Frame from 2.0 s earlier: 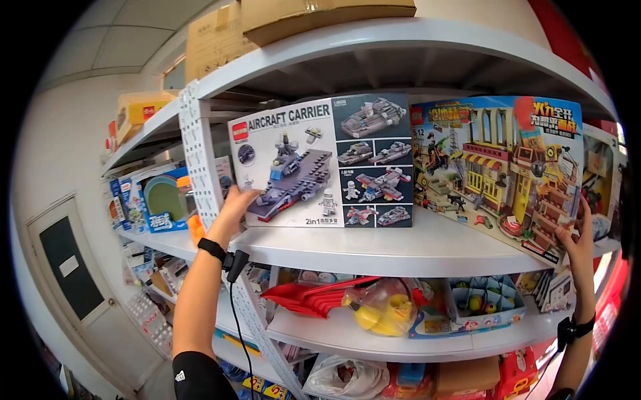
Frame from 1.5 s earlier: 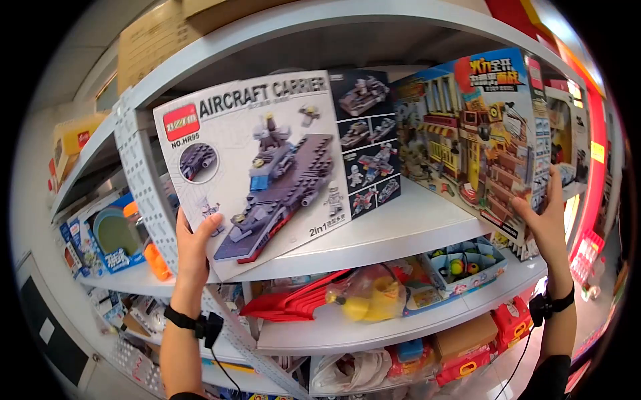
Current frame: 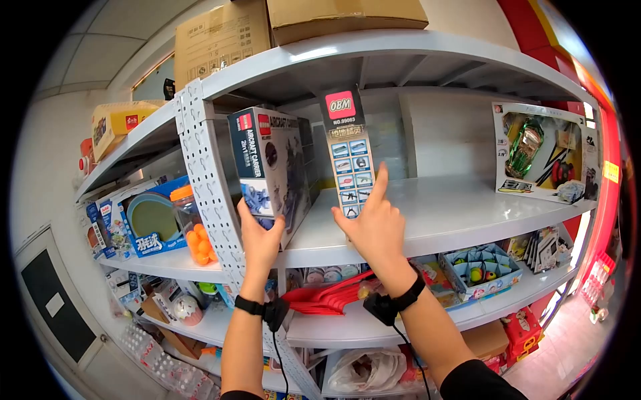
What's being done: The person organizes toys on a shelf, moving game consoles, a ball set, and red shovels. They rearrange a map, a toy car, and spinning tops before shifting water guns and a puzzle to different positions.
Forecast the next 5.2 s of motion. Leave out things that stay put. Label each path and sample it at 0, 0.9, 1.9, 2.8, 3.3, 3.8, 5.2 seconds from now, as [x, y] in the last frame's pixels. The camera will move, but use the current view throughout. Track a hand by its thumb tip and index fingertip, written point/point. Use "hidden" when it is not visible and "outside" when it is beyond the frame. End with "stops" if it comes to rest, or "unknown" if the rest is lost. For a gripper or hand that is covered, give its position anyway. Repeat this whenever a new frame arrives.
aircraft carrier building block box: [272, 172] [267, 168] [273, 175] [292, 182] stops
colorful building block box: [350, 155] [365, 154] [358, 162] [340, 167] stops
green remote control car box: [543, 152] [543, 152] [543, 152] [543, 152] [543, 152] [539, 153] [418, 153]
left hand: [278, 215]/[252, 194] [281, 216]/[252, 199] [282, 227]/[250, 212] [357, 231]/[339, 203] unknown
right hand: [341, 208]/[386, 166] [338, 207]/[373, 180] [344, 224]/[376, 188] [398, 242]/[407, 217] unknown

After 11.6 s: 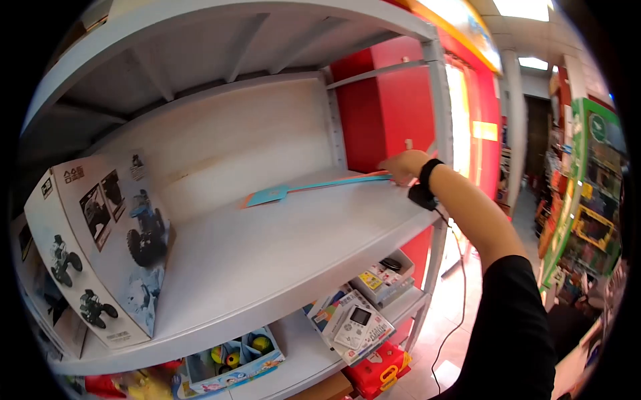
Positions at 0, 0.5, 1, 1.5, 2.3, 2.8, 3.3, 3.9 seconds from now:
blue and orange fly swatters: hidden hidden [296, 167] outside outside outside outside outside

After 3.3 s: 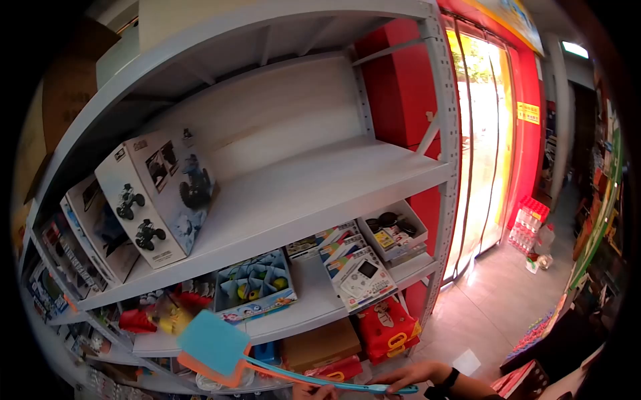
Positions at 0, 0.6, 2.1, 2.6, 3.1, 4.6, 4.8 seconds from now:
blue and orange fly swatters: [280, 372] [288, 366] hidden hidden [393, 149] [405, 145] [405, 145]
left hand: [329, 384]/[333, 385] [321, 368]/[325, 365] unknown
right hand: [385, 390]/[367, 386] [415, 349]/[412, 344] unknown

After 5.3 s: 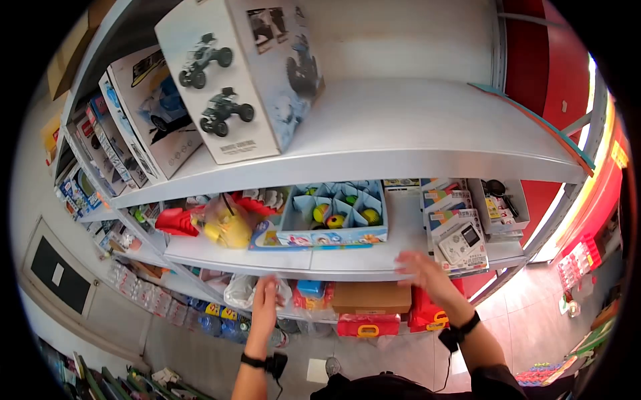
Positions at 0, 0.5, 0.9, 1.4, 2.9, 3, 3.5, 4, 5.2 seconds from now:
blue display box of balls: [334, 214] [332, 224] [337, 262] [454, 291] [423, 100] stops
left hand: [273, 285]/[275, 279] [283, 231]/[288, 236] [275, 304]/[266, 277] outside/[285, 346] [310, 188]/[299, 199] [310, 316]/[306, 333] [309, 359]/[308, 354] [231, 245]/[210, 232] unknown
right hand: [417, 257]/[403, 256] [383, 225]/[383, 225] [408, 295]/[405, 281] [557, 356]/[537, 306] [560, 178]/[552, 163] [522, 294]/[521, 295] [469, 328]/[460, 323] [422, 321]/[414, 316] unknown

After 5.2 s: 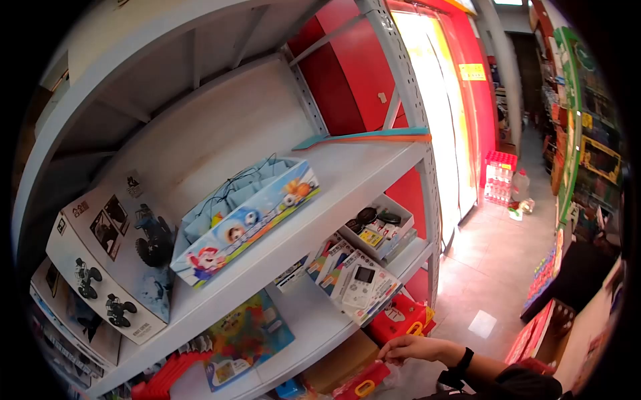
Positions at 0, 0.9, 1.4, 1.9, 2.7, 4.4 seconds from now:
bunch of red toy shovels: [168, 374] [168, 374] [168, 374] [168, 374] [168, 374] [155, 381]

